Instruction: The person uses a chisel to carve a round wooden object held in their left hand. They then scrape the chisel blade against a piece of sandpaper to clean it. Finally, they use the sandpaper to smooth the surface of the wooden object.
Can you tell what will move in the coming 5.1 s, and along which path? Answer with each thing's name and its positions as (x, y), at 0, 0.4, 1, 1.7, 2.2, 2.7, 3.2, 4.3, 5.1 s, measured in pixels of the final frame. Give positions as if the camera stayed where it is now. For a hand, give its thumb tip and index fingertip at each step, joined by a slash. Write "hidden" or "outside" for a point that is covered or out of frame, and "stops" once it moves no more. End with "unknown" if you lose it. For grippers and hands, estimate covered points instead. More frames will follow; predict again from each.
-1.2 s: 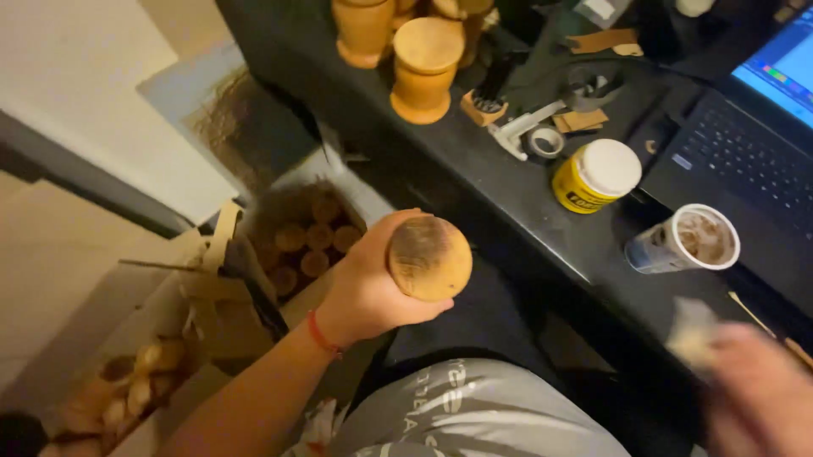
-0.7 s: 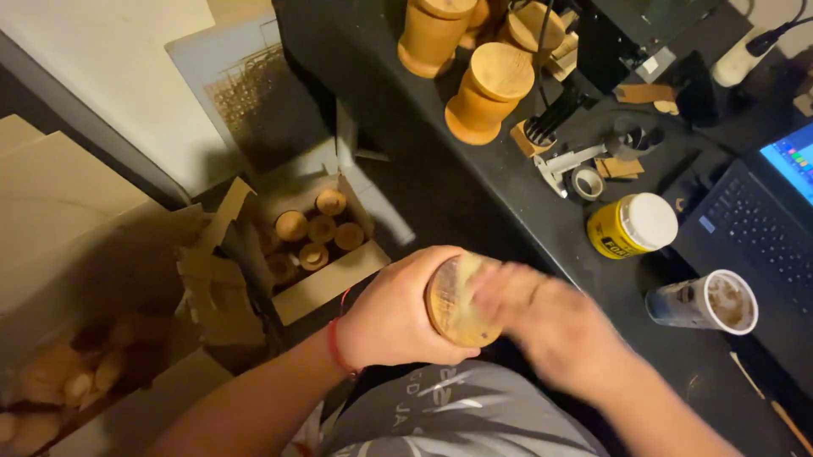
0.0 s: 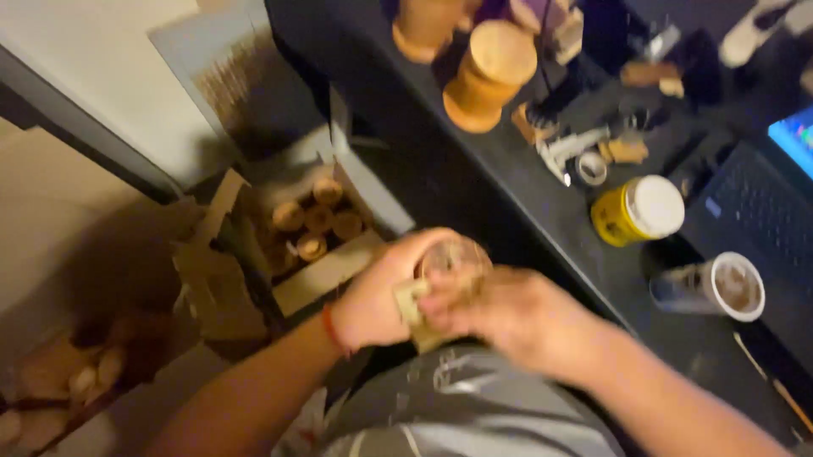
round wooden cup with dark-marked base: (452, 269) (445, 280) (455, 300) (466, 314) (467, 302) (470, 305) (470, 321) (450, 297) (474, 330)
small piece of tan sandpaper: (422, 312) (446, 336) (484, 280) (476, 322) (446, 331) (468, 281) (464, 270) (478, 293) (483, 267)
left hand: (454, 324)/(466, 253) (449, 343)/(468, 260) (467, 352)/(473, 266) (472, 371)/(481, 282) (466, 347)/(474, 278) (473, 340)/(483, 282) (474, 369)/(483, 286) (469, 337)/(485, 288) (470, 340)/(491, 288)
right hand: (450, 347)/(427, 344) (489, 348)/(458, 345) (507, 335)/(494, 294) (502, 380)/(474, 356) (491, 392)/(454, 379) (493, 356)/(458, 343) (480, 325)/(453, 307) (501, 362)/(463, 349) (511, 332)/(479, 318)

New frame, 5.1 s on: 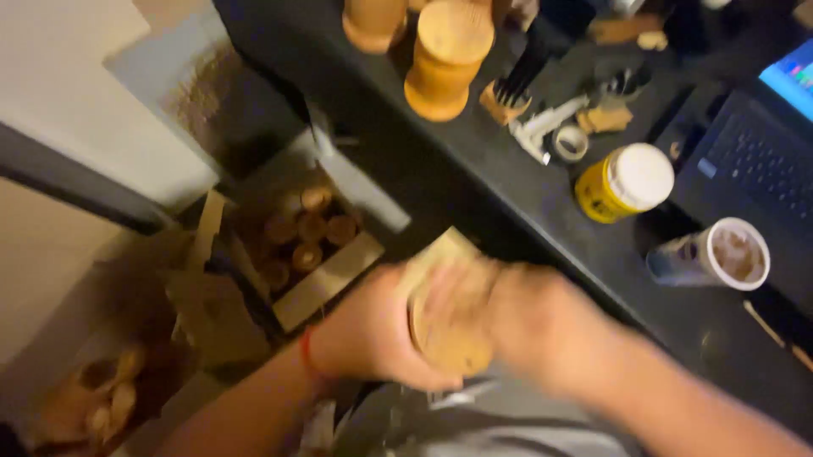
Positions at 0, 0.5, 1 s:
round wooden cup with dark-marked base: (451, 330) (448, 308) (436, 315)
small piece of tan sandpaper: (441, 268) (424, 273) (427, 265)
left hand: (447, 341)/(465, 283) (447, 304)/(466, 284) (447, 351)/(433, 276)
right hand: (476, 334)/(444, 322) (456, 347)/(421, 335) (466, 327)/(426, 318)

